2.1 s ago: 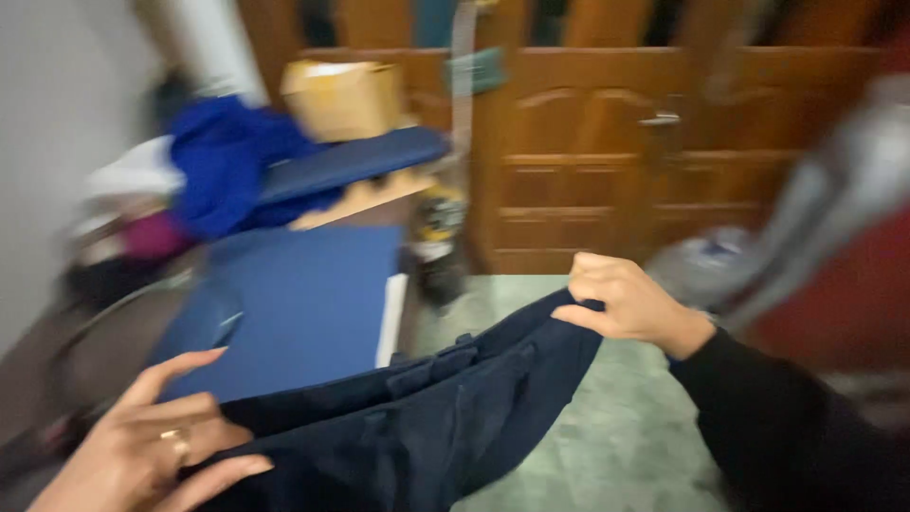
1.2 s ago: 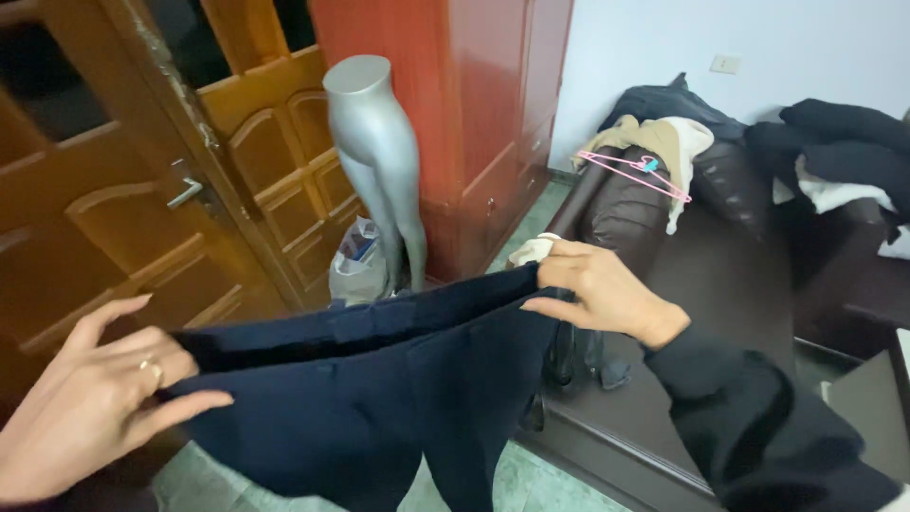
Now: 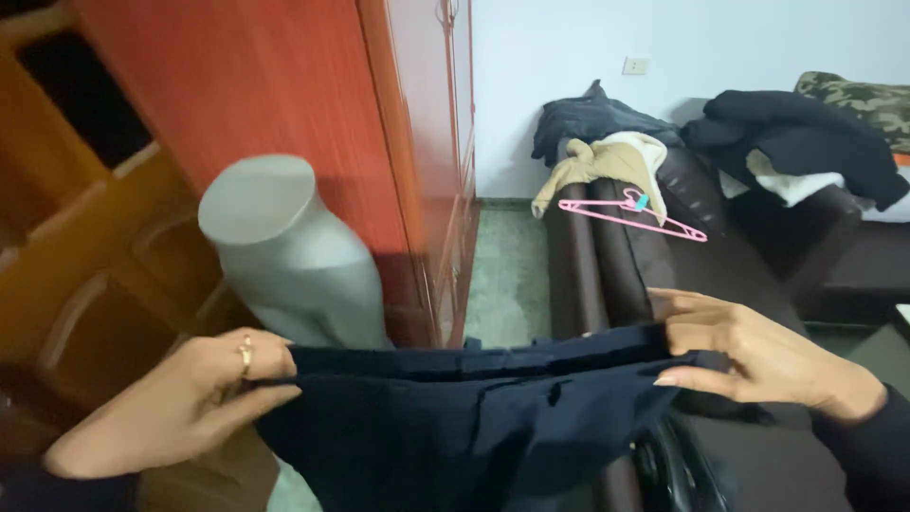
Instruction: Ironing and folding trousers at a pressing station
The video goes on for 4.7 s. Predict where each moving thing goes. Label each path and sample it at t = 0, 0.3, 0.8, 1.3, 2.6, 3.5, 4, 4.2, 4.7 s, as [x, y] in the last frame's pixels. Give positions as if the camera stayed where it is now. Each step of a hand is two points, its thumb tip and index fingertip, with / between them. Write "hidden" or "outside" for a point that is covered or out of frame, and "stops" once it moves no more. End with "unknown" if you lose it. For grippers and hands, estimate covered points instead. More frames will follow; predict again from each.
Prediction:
navy trousers: [469, 427] [474, 307] [504, 209] [548, 181] [559, 108] [562, 71] [560, 57] [558, 56] [559, 75]
pink plastic hanger: [633, 216] [633, 216] [633, 216] [633, 216] [627, 225] [675, 132] [702, 27] [623, 62] [607, 101]
teal clothes peg: [641, 203] [641, 203] [641, 203] [641, 203] [641, 203] [700, 126] [705, 35] [644, 76] [620, 99]
left hand: [289, 394]/[277, 397] [360, 302]/[327, 273] [436, 184]/[412, 168] [490, 145]/[480, 140] [539, 100]/[540, 102] [552, 59]/[555, 55] [549, 47]/[554, 39] [549, 39]/[552, 33] [543, 52]/[530, 30]
right hand: [656, 385]/[685, 370] [631, 266]/[655, 258] [630, 178]/[643, 178] [649, 173]/[660, 178] [608, 214]/[612, 216] [683, 135]/[680, 141] [687, 45]/[661, 64] [621, 85]/[612, 105] [605, 112]/[617, 126]

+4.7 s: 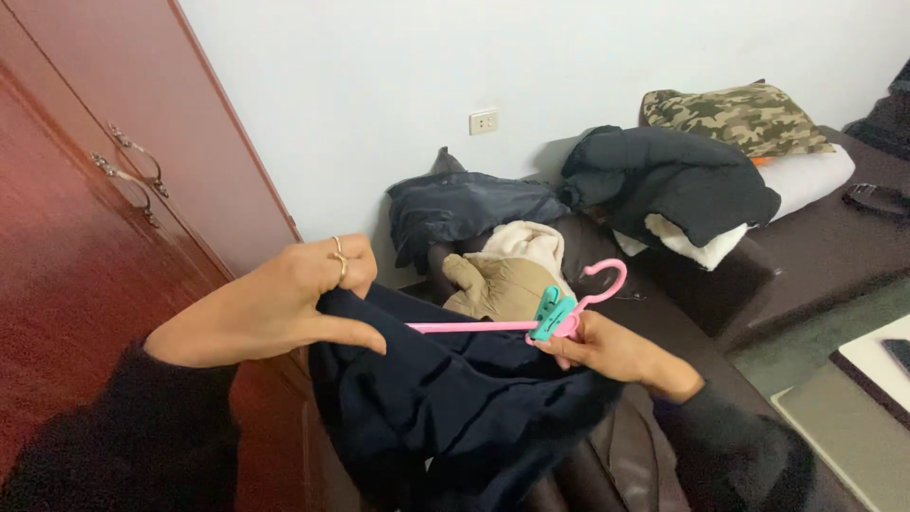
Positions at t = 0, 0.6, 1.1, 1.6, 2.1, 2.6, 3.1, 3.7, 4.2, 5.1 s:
navy trousers: [448, 412] [446, 394] [451, 391] [441, 389] [426, 399] [400, 396] [374, 372] [310, 302] [239, 356] outside
pink plastic hanger: [533, 327] [547, 283] [544, 284] [523, 276] [501, 290] [470, 291] [496, 241] [354, 227] [197, 276] [11, 462]
teal clothes peg: [552, 314] [540, 255] [535, 262] [511, 255] [494, 279] [462, 283] [348, 273] [231, 243] [125, 343] outside
left hand: [384, 348]/[330, 302] [373, 338]/[326, 291] [363, 313]/[355, 263] [357, 274]/[336, 259] [341, 275]/[340, 277] [320, 282]/[318, 286] [299, 291]/[300, 284] [195, 261]/[174, 264] [111, 373]/[77, 390] outside
right hand: [535, 346]/[565, 369] [533, 299]/[577, 317] [531, 301]/[574, 321] [511, 295]/[546, 314] [514, 292]/[498, 233] [476, 293]/[471, 280] [364, 287]/[366, 260] [350, 221]/[364, 231] [181, 260]/[201, 276] outside

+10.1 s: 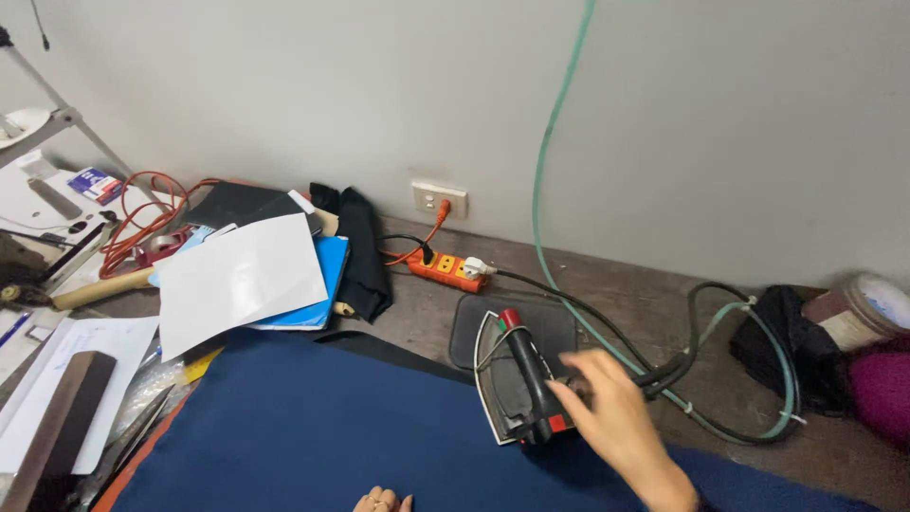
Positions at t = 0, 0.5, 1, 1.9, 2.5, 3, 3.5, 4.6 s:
steam iron: [522, 381] [517, 372] [482, 340] [496, 337] stops
blue pressing cloth: [398, 441] [398, 441] [398, 441] [398, 441] [450, 486] [416, 476] [409, 470] [422, 503]
left hand: [409, 489]/[392, 509] [409, 492]/outside [406, 495]/outside [402, 467]/[383, 483] outside [339, 509]/[337, 492] [203, 479]/[191, 460] outside
right hand: [553, 385]/[558, 361] [518, 369]/[513, 338] [502, 330]/[487, 294] outside outside outside outside outside

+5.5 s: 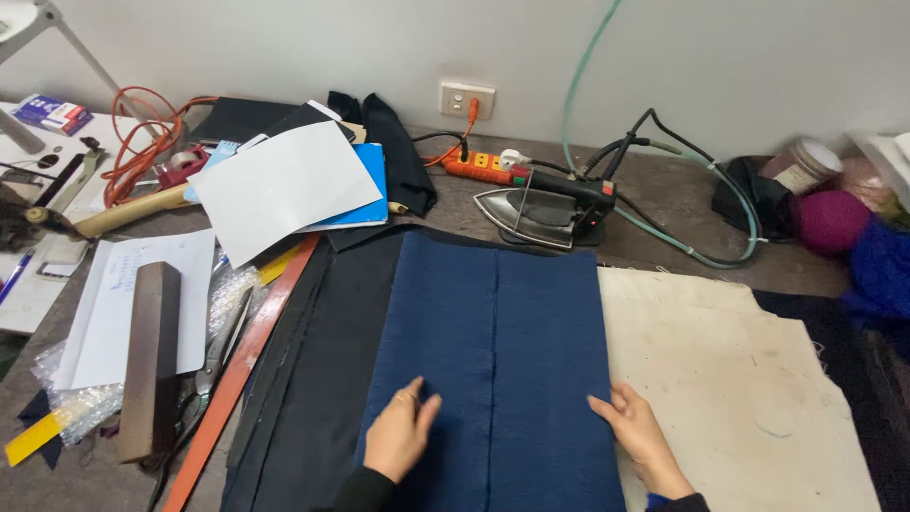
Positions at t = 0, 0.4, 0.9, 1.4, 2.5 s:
blue pressing cloth: [493, 373] [439, 366] [437, 362] [441, 354] [442, 299]
left hand: [437, 401]/[421, 380] [388, 359]/[391, 365] [352, 385]/[384, 347] [376, 377]/[392, 366] [382, 307]/[403, 285]
right hand: [590, 398]/[592, 388] [419, 402]/[420, 368] [492, 445]/[455, 416] [493, 391]/[458, 383] [519, 322]/[486, 291]

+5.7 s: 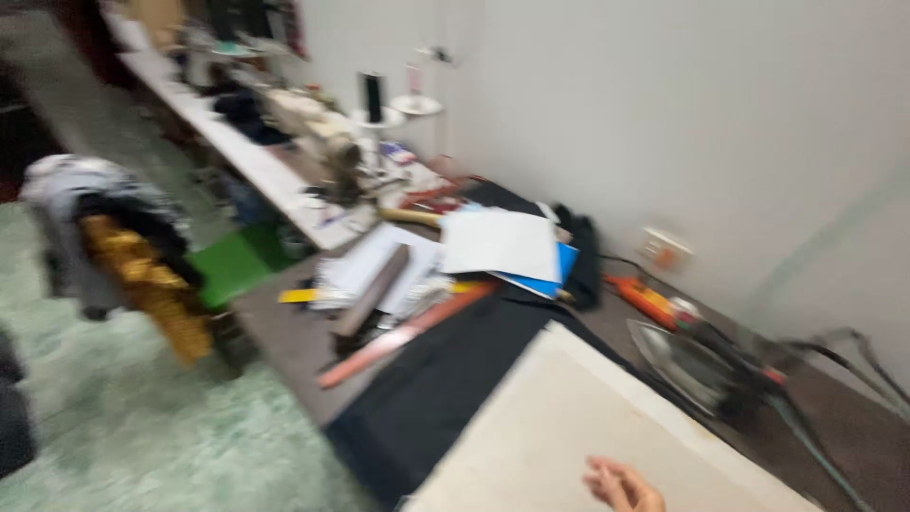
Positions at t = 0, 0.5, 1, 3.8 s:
dark crumpled garment: [249, 114] [249, 114] [249, 114] [219, 106]

